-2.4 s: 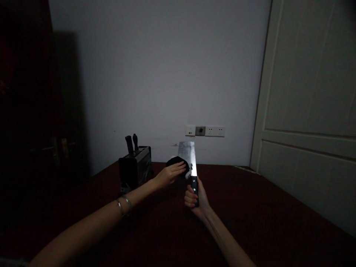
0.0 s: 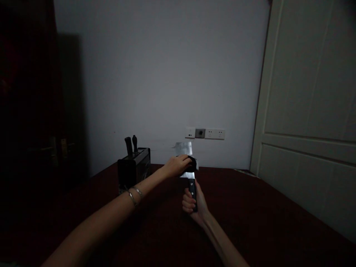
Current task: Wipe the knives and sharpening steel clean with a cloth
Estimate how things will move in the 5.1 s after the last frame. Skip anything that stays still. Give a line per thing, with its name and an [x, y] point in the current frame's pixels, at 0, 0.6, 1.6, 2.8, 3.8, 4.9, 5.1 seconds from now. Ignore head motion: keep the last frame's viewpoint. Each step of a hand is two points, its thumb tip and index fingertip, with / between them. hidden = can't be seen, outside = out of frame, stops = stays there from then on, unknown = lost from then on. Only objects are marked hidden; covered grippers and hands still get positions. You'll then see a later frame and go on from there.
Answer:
steel cleaver with black handle: [187, 172] [189, 160] [189, 171] [184, 174] [185, 160] [187, 172] [188, 170]
black cloth with white edge: [190, 163] [189, 169] [186, 162] [181, 151] [189, 170] [183, 153] [185, 159]
left hand: [190, 166]/[191, 163] [190, 180]/[197, 170] [193, 178]/[193, 160] [191, 164]/[186, 149] [195, 191]/[197, 168] [190, 168]/[189, 151] [190, 174]/[192, 156]

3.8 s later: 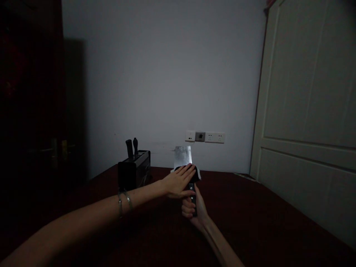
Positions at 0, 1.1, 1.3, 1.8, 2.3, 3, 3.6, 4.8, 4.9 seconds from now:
steel cleaver with black handle: [185, 163] [186, 175] [188, 174] [191, 177] [191, 177] [188, 176] [183, 162] stops
black cloth with white edge: [189, 174] [183, 157] [185, 163] [186, 170] [186, 167] [184, 166] [182, 173] [188, 175] [190, 175]
left hand: [195, 195]/[197, 172] [190, 172]/[189, 155] [190, 178]/[192, 160] [191, 188]/[192, 167] [191, 186]/[192, 165] [188, 173]/[191, 165] [188, 180]/[192, 175] [193, 183]/[198, 178] [194, 183]/[200, 179]

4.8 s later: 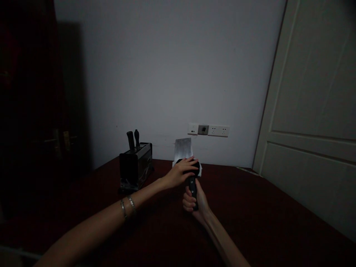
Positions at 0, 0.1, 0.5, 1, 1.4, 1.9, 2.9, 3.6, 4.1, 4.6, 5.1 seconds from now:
steel cleaver with black handle: [185, 154] [184, 155] [186, 158] [187, 167] [198, 166] [195, 164] [194, 162] [192, 158] [194, 158] [192, 161] [195, 164]
black cloth with white edge: [190, 167] [191, 168] [190, 160] [170, 157] [168, 161] [187, 167] [189, 170] [191, 170] [190, 170] [193, 163] [173, 166]
left hand: [194, 175]/[199, 170] [196, 175]/[201, 172] [190, 160]/[194, 158] [172, 149]/[169, 146] [169, 154]/[167, 151] [186, 172]/[192, 168] [186, 176]/[195, 173] [191, 176]/[202, 175] [188, 175]/[200, 174] [193, 168]/[202, 166] [171, 169]/[177, 165]
right hand: [194, 179]/[191, 194] [194, 178]/[191, 194] [199, 176]/[184, 187] [186, 181]/[185, 187] [187, 180]/[193, 186] [189, 180]/[190, 187] [188, 182]/[189, 187] [189, 181]/[189, 187] [191, 181]/[190, 186] stops

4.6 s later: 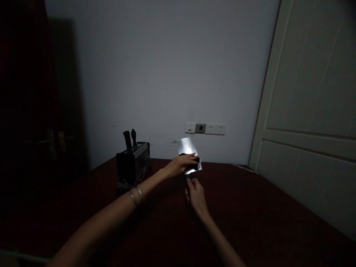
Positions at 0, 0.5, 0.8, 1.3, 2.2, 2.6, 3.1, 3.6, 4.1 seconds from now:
steel cleaver with black handle: [190, 159] [192, 162] [191, 162] [190, 163] [192, 167] [190, 175] [180, 152] [157, 120] [139, 115]
black cloth with white edge: [190, 161] [171, 165] [174, 193] [174, 192] [172, 194] stops
left hand: [190, 166]/[199, 164] [169, 168]/[175, 164] [175, 197]/[185, 195] [177, 186]/[180, 181] [178, 171]/[183, 155] [188, 180]/[199, 167] [182, 148]/[186, 137] [157, 95]/[158, 94] [140, 83]/[142, 85]
right hand: [187, 178]/[188, 185] [189, 177]/[189, 185] [189, 176]/[188, 185] [185, 175]/[186, 182] [193, 162]/[187, 163] [188, 165]/[183, 168] [190, 155]/[172, 171] [193, 168]/[185, 175] [192, 175]/[188, 179]

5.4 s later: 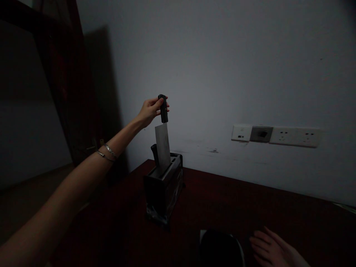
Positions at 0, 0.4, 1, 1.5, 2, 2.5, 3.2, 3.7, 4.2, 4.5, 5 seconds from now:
steel cleaver with black handle: [162, 136] [164, 137] [164, 143] [166, 149] [168, 150] [168, 156] stops
left hand: [164, 98]/[168, 99] [165, 100]/[169, 101] [166, 107]/[170, 106] [167, 123]/[170, 119] [167, 143]/[173, 139] [166, 153]/[170, 148] [166, 156]/[171, 146] [146, 133]/[148, 135] [144, 186]/[142, 183] stops
right hand: [256, 235]/[255, 234] [257, 236]/[255, 234] [257, 235]/[256, 234] [258, 234]/[252, 230] [260, 234]/[251, 228] [263, 232]/[252, 228] [265, 234]/[253, 229] [259, 226]/[247, 223] [197, 138]/[195, 135] [165, 132]/[163, 127] [158, 145]/[160, 143]

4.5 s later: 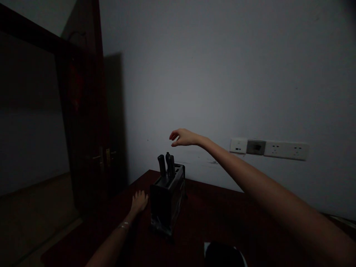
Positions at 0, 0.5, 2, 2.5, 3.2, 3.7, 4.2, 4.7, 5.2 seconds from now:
sharpening steel with black handle: [167, 158] [167, 158] [169, 157] [171, 147] [168, 135] [180, 105] [233, 108] [262, 157] [272, 244]
right hand: [173, 145]/[170, 140] [165, 156]/[167, 154] [166, 151]/[169, 148] [169, 134]/[170, 133] [165, 117]/[166, 116] [183, 81]/[183, 81] [238, 82]/[239, 81] [284, 154]/[268, 140] outside

